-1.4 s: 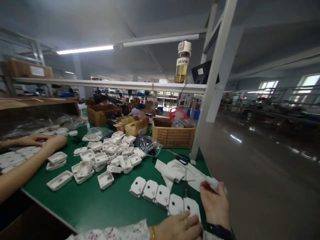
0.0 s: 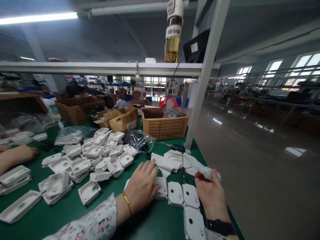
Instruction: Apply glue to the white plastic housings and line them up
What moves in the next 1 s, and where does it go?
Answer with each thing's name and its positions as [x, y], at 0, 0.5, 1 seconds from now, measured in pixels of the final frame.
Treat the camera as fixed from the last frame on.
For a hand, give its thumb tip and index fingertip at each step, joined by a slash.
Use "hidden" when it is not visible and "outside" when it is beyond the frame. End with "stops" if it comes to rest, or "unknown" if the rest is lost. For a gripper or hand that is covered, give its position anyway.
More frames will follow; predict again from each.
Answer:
white glue bottle: [208, 173] [207, 172] [199, 172]
white plastic housing: hidden [130, 150] [154, 163]
left hand: [159, 186]/[159, 169] [131, 160]/[130, 151] [150, 160]/[158, 158]
right hand: [212, 168]/[212, 170] [210, 169]/[209, 169] [204, 167]/[203, 167]

